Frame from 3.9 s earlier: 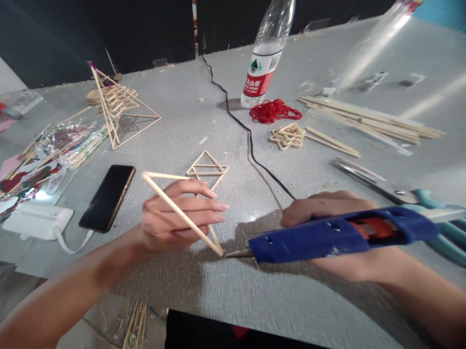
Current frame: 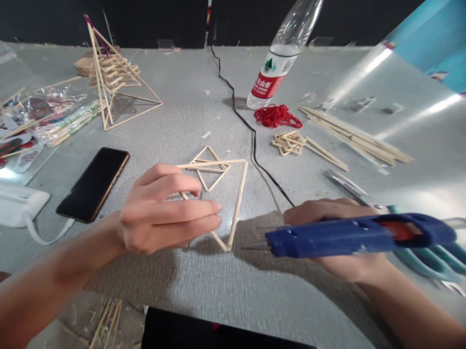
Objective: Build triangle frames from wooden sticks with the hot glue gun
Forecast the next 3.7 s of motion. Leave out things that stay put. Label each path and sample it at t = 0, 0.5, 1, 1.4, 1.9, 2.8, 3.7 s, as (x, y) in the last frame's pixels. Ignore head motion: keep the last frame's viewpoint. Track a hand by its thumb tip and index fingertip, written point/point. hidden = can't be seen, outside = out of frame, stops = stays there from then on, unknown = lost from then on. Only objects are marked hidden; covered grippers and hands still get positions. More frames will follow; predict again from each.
blue hot glue gun: hidden (334, 240) (335, 241) (333, 240) (338, 244) (346, 241) (342, 245)

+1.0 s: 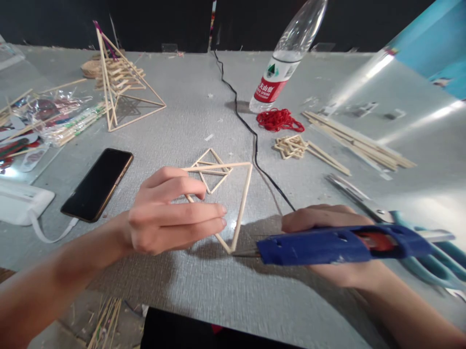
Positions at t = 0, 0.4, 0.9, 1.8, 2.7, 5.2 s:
blue hot glue gun: (339, 244) (336, 244) (342, 248) (349, 244) (345, 249) hidden
wooden stick triangle frame: (220, 196) (220, 196) (219, 194) (220, 196) (221, 195) (217, 184)
right hand: (283, 246)/(289, 243) (283, 243)/(291, 244) (291, 247)/(292, 240) (292, 241)/(295, 239) (297, 246)/(292, 236) unknown

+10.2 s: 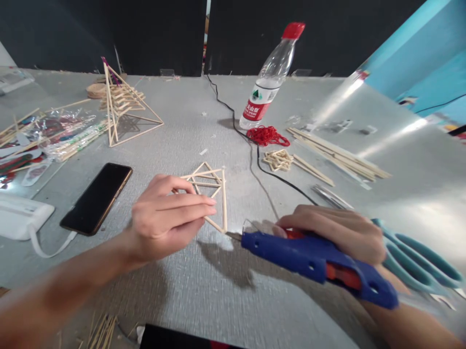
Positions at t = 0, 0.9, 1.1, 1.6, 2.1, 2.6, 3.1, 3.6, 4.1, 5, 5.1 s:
blue hot glue gun: hidden (344, 276) (344, 274) (346, 277) (331, 274) (344, 282) (328, 275) (269, 206) (268, 205) (272, 210) (272, 210)
wooden stick triangle frame: (208, 194) (210, 198) (211, 199) (211, 198) (211, 199) (209, 195) (211, 196) (213, 197) (234, 231) (184, 249) (185, 248)
left hand: (206, 207)/(216, 214) (210, 216)/(221, 223) (209, 217)/(221, 226) (210, 217)/(221, 223) (209, 214)/(220, 222) (208, 208)/(220, 214) (208, 209)/(220, 214) (199, 227)/(221, 230) (213, 252)/(234, 255) (164, 267)/(185, 266) (165, 270)/(186, 265)

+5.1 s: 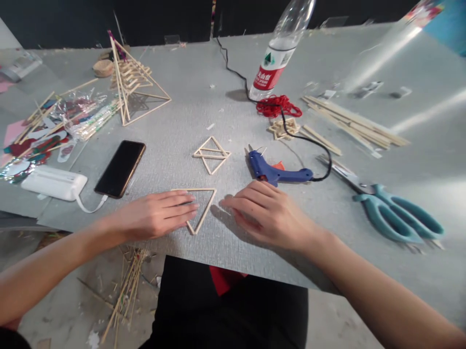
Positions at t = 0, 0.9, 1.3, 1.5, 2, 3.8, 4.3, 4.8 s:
left hand: (178, 220)/(194, 217) (184, 228)/(195, 228) (183, 228)/(193, 228) stops
right hand: (237, 211)/(223, 205) (206, 222)/(199, 222) (207, 222)/(199, 222) (207, 221)/(198, 223) (206, 222)/(201, 224) (224, 238)/(248, 246) (224, 241)/(246, 246) (221, 237)/(240, 242)

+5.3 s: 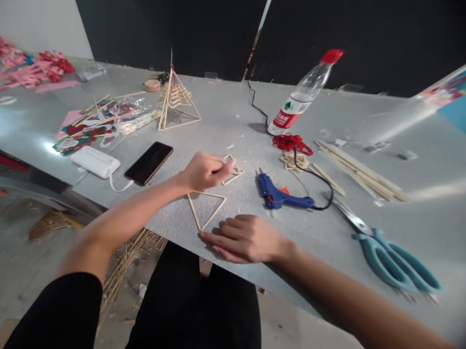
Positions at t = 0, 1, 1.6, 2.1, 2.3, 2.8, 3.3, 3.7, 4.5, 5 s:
left hand: (233, 164)/(211, 183) (238, 187)/(213, 198) (237, 190)/(212, 200) (237, 190)/(212, 200) (237, 190)/(212, 201) (225, 150)/(207, 173) (212, 162)/(203, 171) (189, 198)/(191, 187) (187, 207)/(192, 190) (196, 226)/(204, 220)
right hand: (215, 246)/(203, 235) (220, 244)/(208, 233) (220, 247)/(209, 236) (224, 242)/(225, 252) (226, 244)/(222, 244) (219, 249)/(235, 249) (227, 206)/(227, 193) (229, 203)/(230, 193) (225, 210)/(227, 195) (215, 224)/(210, 220)

